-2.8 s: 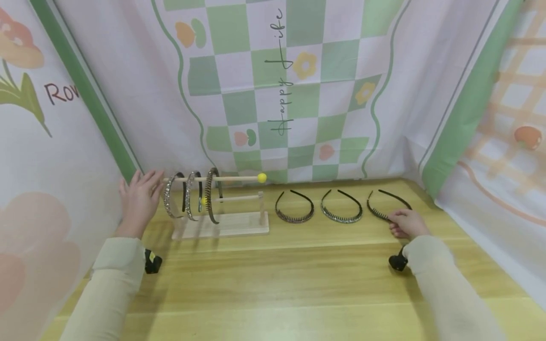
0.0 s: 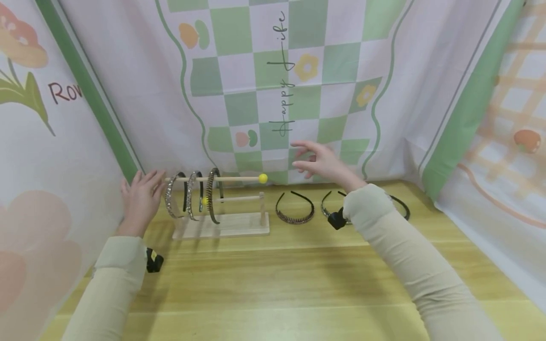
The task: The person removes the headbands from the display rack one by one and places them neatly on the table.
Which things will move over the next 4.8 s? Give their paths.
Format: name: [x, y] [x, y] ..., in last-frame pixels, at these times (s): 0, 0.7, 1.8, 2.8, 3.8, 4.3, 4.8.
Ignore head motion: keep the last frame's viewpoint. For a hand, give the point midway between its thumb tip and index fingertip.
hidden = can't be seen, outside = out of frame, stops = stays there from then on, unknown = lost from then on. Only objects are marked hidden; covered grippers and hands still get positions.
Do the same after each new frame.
bronze toothed headband: [210, 195] [210, 195] [210, 195] [212, 196] [228, 183] [242, 179] [257, 173]
right hand: [303, 154] [265, 160] [223, 182] [218, 183] [237, 171] [251, 165] [266, 160]

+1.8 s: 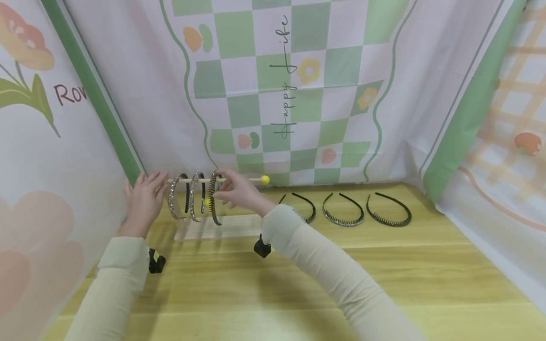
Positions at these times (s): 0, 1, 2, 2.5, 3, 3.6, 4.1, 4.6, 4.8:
bronze toothed headband: [212, 196] [214, 197] [231, 184] [244, 180] [259, 174] [279, 174] [294, 176] [305, 189] [307, 196]
right hand: [225, 183] [221, 184] [239, 172] [253, 167] [269, 161] [288, 160] [304, 164] [314, 178] [316, 185]

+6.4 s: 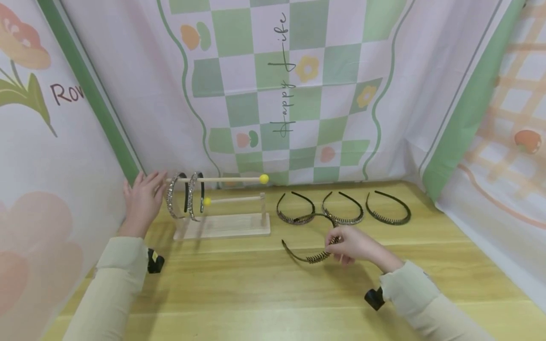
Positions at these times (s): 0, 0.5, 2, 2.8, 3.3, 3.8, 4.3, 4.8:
bronze toothed headband: [322, 252] [309, 269] stops
right hand: [336, 249] [328, 270] [309, 244] [288, 194] [270, 181] [246, 172] [223, 175] [207, 184]

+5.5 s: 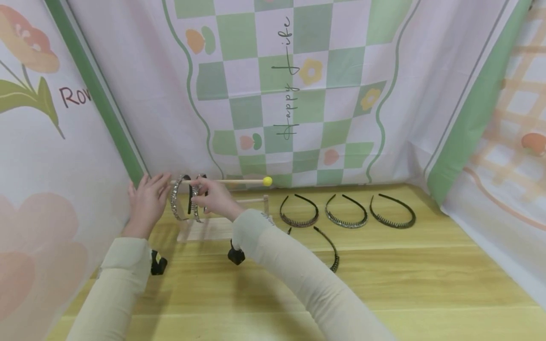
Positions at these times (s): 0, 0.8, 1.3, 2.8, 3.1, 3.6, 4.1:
silver rhinestone toothed headband: [195, 199] [208, 196] [214, 189] [261, 172] [273, 170] [288, 170] [304, 172]
right hand: [202, 192] [216, 192] [223, 187] [272, 170] [284, 169] [299, 167] [315, 170]

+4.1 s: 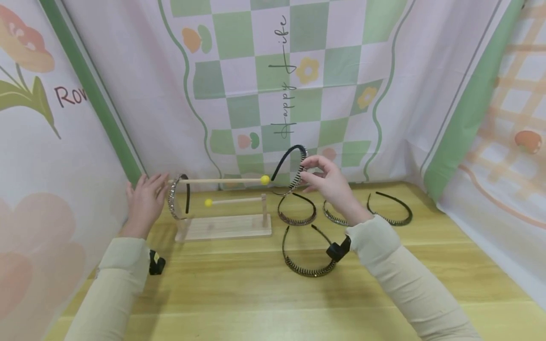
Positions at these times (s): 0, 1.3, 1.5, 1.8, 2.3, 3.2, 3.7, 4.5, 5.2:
silver rhinestone toothed headband: [301, 170] [341, 188] [344, 193] [348, 201] [355, 214] [377, 236] [377, 252] [367, 267] [364, 270]
right hand: [312, 169] [350, 186] [354, 190] [359, 197] [365, 210] [384, 229] [386, 249] [382, 269] [374, 266]

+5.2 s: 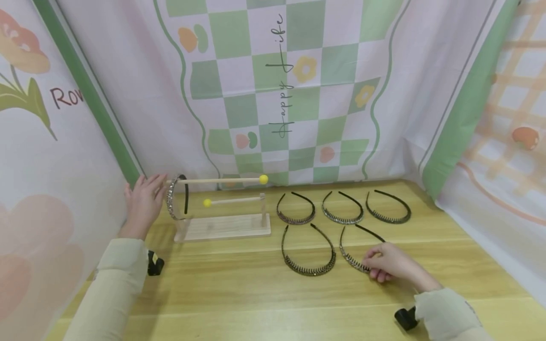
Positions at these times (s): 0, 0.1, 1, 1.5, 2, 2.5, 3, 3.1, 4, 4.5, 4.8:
right hand: [373, 264] [373, 261] [356, 208] [333, 186] [315, 172] [294, 166] [271, 160] [265, 160] [220, 164] [205, 175] [197, 181]

